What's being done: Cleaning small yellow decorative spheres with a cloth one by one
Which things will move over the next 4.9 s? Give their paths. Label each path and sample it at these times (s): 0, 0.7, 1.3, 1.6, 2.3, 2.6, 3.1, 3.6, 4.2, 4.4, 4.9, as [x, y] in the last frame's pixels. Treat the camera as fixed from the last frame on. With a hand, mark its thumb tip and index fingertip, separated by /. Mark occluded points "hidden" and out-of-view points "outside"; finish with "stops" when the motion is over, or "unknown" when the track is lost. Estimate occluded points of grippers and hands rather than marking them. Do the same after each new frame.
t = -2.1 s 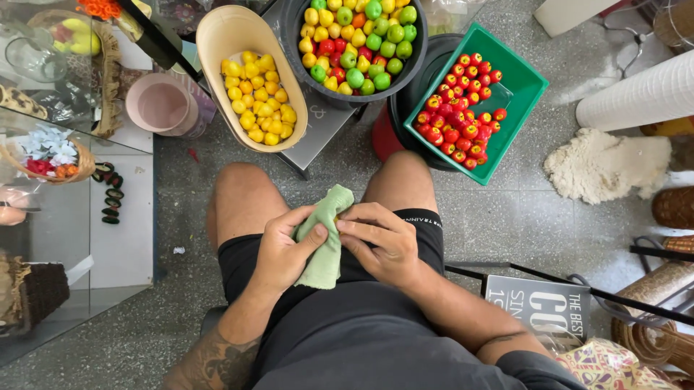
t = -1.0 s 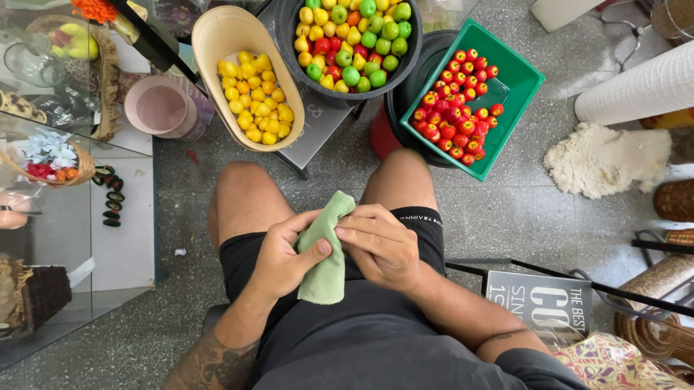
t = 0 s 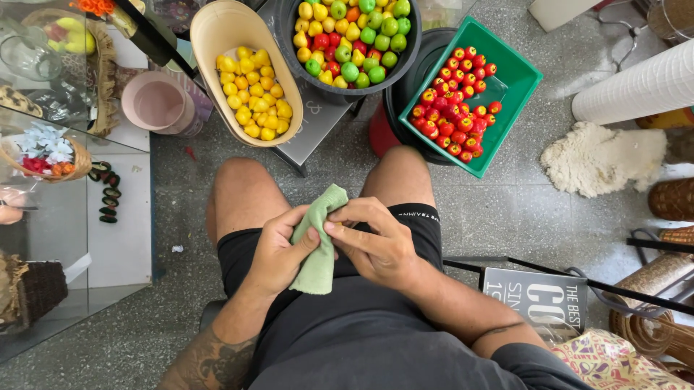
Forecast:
light green cloth: [319, 239] [321, 240] [322, 243] [323, 246] [322, 238] [324, 240] [325, 240] [327, 241] [327, 243] [329, 243] [331, 248]
small yellow decorative fruit: hidden [332, 219] [338, 221] [336, 228] [336, 223] [337, 219] [340, 219] [342, 221] [341, 232] [341, 220] [346, 239]
left hand: [326, 232]/[336, 214] [323, 229]/[335, 211] [326, 233]/[338, 209] [324, 235]/[339, 212] [323, 224]/[335, 205] [328, 232]/[338, 210] [329, 228]/[341, 211] [330, 226]/[338, 213] [329, 226]/[338, 220] [332, 228]/[340, 223] [337, 232]/[349, 224]
right hand: [332, 232]/[326, 228] [334, 232]/[329, 224] [337, 229]/[331, 226] [335, 235]/[337, 233] [338, 227]/[331, 225] [334, 228]/[334, 225] [336, 230]/[333, 221] [344, 226]/[334, 224] [340, 236]/[339, 226] [340, 234]/[337, 222] [340, 243]/[340, 231]

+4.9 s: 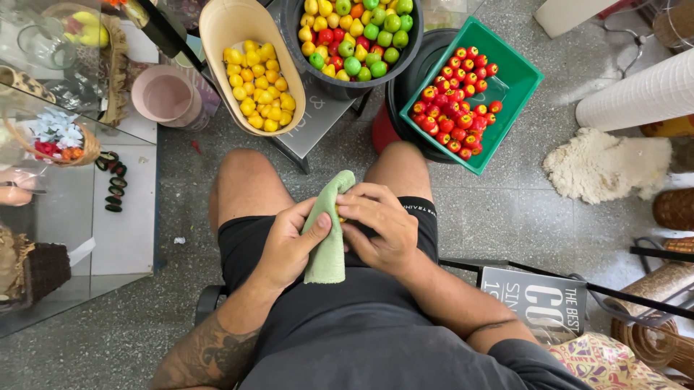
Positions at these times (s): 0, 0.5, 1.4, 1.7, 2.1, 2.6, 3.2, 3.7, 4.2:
light green cloth: [327, 229] [336, 267] [308, 246] [288, 219] [273, 205] [282, 201] [305, 207] stops
small yellow decorative fruit: [342, 217] [347, 254] [313, 227] [289, 198] [270, 182] [285, 180] [310, 188] stops
left hand: [333, 212]/[345, 206] [335, 248]/[353, 247] [308, 225]/[317, 235] [292, 198]/[297, 209] [270, 189]/[276, 205] [282, 186]/[287, 196] [309, 191]/[308, 205] [311, 189]/[310, 206] [308, 185]/[311, 199]
right hand: [335, 221]/[336, 208] [346, 261]/[343, 246] [316, 238]/[312, 225] [290, 211]/[285, 192] [277, 189]/[268, 167] [289, 189]/[282, 180] [312, 196]/[307, 180] [319, 192]/[310, 178] [311, 195]/[304, 178]

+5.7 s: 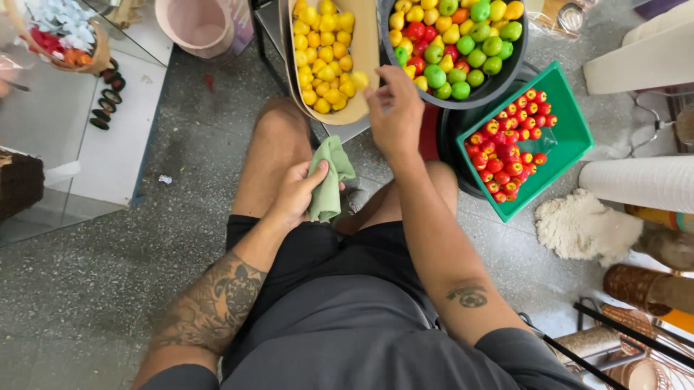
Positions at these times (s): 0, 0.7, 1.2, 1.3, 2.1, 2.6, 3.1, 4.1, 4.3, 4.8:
light green cloth: [329, 179] [322, 175] [323, 172] [320, 171] [338, 191] stops
small yellow decorative fruit: hidden hidden hidden [455, 30] [356, 171] [352, 174] [355, 176] [352, 170] [355, 175] [354, 176]
left hand: [328, 162]/[336, 171] [318, 161]/[329, 167] [319, 159]/[329, 165] [316, 158]/[328, 165] [335, 170]/[350, 175] [329, 167]/[343, 169] [335, 171]/[346, 169] [333, 168]/[345, 167] stops
right hand: [369, 93]/[376, 75] [459, 48]/[462, 37] [454, 39]/[442, 24] [471, 45]/[453, 20] [349, 181]/[353, 181] [346, 178]/[346, 169] stops

